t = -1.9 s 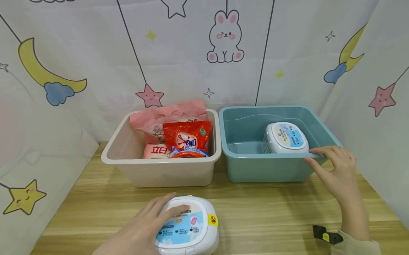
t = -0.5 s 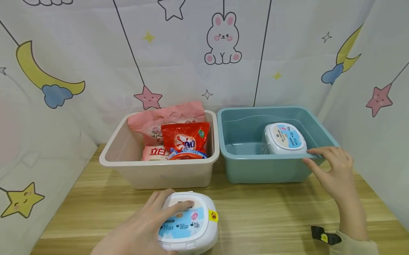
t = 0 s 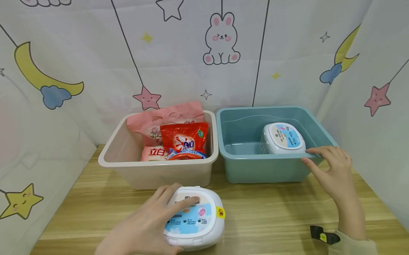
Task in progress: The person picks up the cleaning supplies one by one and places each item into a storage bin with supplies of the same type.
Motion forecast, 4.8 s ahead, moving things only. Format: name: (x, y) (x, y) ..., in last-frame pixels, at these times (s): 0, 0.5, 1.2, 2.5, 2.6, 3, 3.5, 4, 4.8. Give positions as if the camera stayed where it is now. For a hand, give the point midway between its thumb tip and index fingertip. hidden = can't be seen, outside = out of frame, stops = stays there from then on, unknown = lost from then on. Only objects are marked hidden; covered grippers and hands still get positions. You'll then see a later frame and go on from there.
white laundry pod tub with blue label: (192, 219) (200, 214) (213, 208) (240, 184) (239, 182) (240, 171) (245, 159) (249, 149) (255, 133)
left hand: (190, 221) (196, 218) (208, 214) (231, 192) (231, 190) (231, 180) (235, 166) (242, 154) (250, 130)

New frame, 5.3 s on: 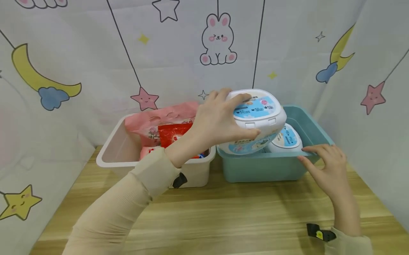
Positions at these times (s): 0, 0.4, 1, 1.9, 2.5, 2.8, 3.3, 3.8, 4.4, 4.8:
white laundry pod tub with blue label: (251, 123) (250, 119) (259, 116) (251, 123) (249, 129) (249, 130) (247, 132) (245, 132) (245, 135) (246, 138)
left hand: (249, 114) (250, 108) (260, 108) (256, 108) (254, 116) (254, 118) (253, 122) (248, 120) (249, 121) (251, 125)

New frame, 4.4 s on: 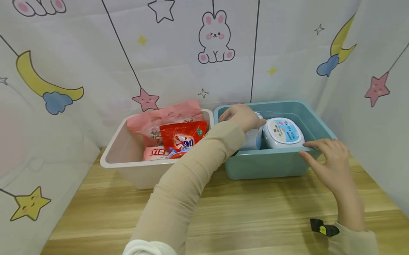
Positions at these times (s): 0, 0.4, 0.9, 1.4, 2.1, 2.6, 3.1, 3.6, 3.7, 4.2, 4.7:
left hand: (248, 118) (251, 122) (249, 126) (251, 132) (246, 139) (246, 142) (245, 142) (248, 142) (253, 138) (251, 132) (234, 136)
right hand: (297, 149) (297, 148) (297, 149) (297, 148) (297, 149) (297, 149) (297, 148) (296, 148) (297, 149) (293, 141) (284, 139)

